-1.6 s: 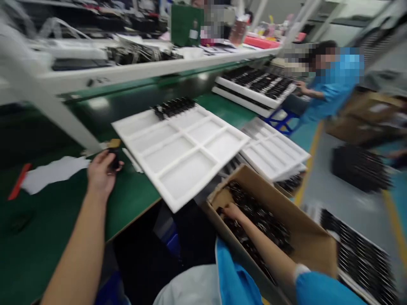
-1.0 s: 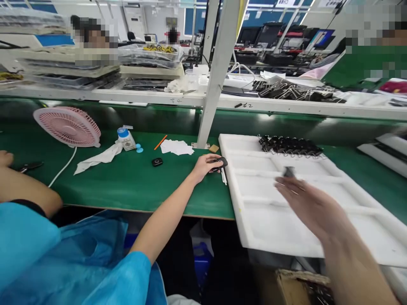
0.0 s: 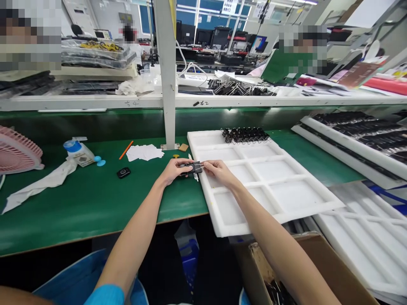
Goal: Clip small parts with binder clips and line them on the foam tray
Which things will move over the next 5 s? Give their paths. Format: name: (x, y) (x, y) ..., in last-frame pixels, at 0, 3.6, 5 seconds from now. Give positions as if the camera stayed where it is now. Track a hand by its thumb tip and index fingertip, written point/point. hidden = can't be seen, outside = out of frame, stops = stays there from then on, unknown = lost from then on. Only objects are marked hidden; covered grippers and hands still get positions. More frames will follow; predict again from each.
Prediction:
small black oval part: (123, 172) (183, 157) (191, 159)
black binder clip: hidden (311, 213) (197, 162)
left hand: (194, 168)/(195, 163) (189, 158)/(187, 154) (193, 161)/(191, 157)
right hand: (203, 162)/(204, 171) (311, 213)/(281, 222) (201, 156)/(198, 164)

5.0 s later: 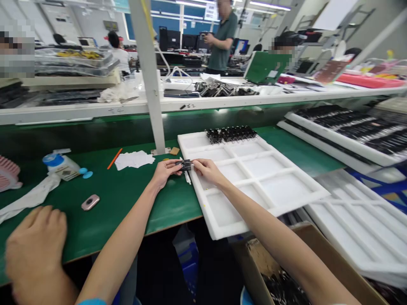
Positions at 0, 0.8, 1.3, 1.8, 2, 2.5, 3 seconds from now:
black binder clip: (187, 165) (173, 164) (175, 167) (176, 170) (177, 172) (175, 175) (176, 178)
black binder clip: hidden hidden (297, 250) (244, 150) (204, 151) (191, 168) (188, 171)
right hand: (190, 160)/(188, 167) (273, 233)/(273, 238) (310, 246)/(310, 256) (256, 155)/(249, 156) (209, 148)/(208, 156) (197, 164)/(196, 172) (195, 167)/(192, 172)

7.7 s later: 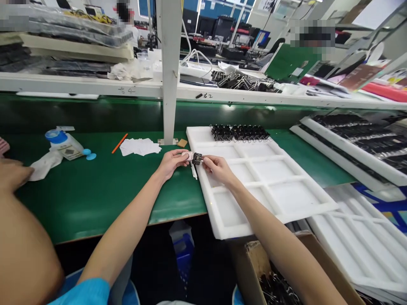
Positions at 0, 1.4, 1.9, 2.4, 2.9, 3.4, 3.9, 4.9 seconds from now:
black binder clip: (197, 158) (186, 160) (184, 162) (184, 167) (184, 165) (186, 170) (187, 171) (209, 128)
black binder clip: hidden hidden hidden (311, 242) (214, 158) (201, 163) (200, 164) (214, 129)
left hand: (191, 155)/(189, 152) (194, 153)/(193, 149) (193, 153)/(190, 149) (194, 159)/(191, 154) (193, 159)/(191, 154) (196, 164)/(196, 157) (197, 165)/(198, 160) (192, 153)/(195, 151)
right hand: (204, 158)/(202, 165) (259, 269)/(260, 270) unknown

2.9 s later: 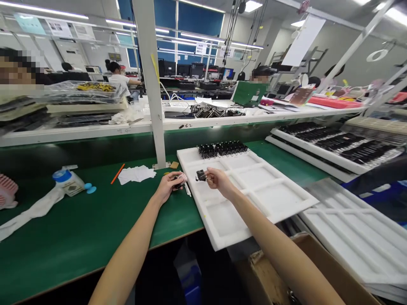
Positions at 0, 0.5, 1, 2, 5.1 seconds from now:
black binder clip: (177, 186) (180, 189) (181, 190) (196, 151) hidden
black binder clip: (201, 175) (192, 181) (192, 183) (200, 150) hidden
left hand: (184, 178)/(183, 174) (188, 182)/(188, 177) (189, 183)/(189, 179) (182, 173)/(186, 172) (43, 177)/(51, 186)
right hand: (207, 168)/(207, 177) (197, 178)/(194, 183) (196, 179)/(195, 183) (197, 153)/(199, 153) unknown

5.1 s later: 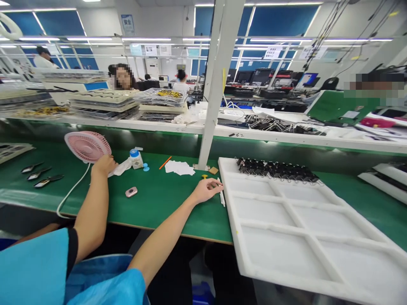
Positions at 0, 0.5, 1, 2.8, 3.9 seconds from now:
small pink oval part: (131, 191) (146, 186) (161, 181) (223, 178) (224, 181)
black binder clip: hidden hidden outside (216, 184) (216, 186)
left hand: (129, 149)/(130, 156) (134, 189)/(132, 188) (168, 182)/(164, 178) (222, 177)/(219, 174) (224, 180)/(221, 177)

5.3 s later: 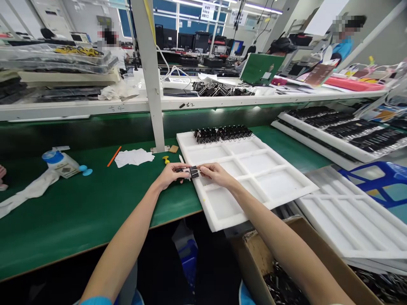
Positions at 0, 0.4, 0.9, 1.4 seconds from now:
small pink oval part: (187, 170) (186, 171) (196, 135) hidden
black binder clip: (181, 179) (180, 179) (193, 132) (189, 136)
black binder clip: (194, 172) (194, 171) (198, 138) (193, 139)
left hand: (191, 174)/(192, 167) (191, 174)/(192, 168) (176, 157)/(182, 156) (177, 157)/(182, 157)
right hand: (200, 167)/(198, 175) (197, 168)/(195, 172) (200, 139)/(202, 139) (192, 142)/(193, 138)

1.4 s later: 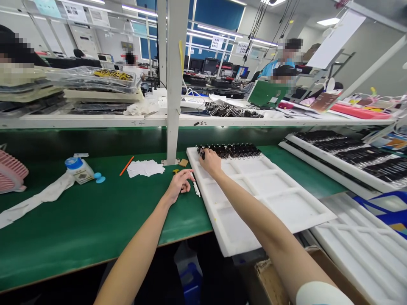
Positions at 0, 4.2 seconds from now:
left hand: (190, 171)/(194, 172) (186, 173)/(182, 167)

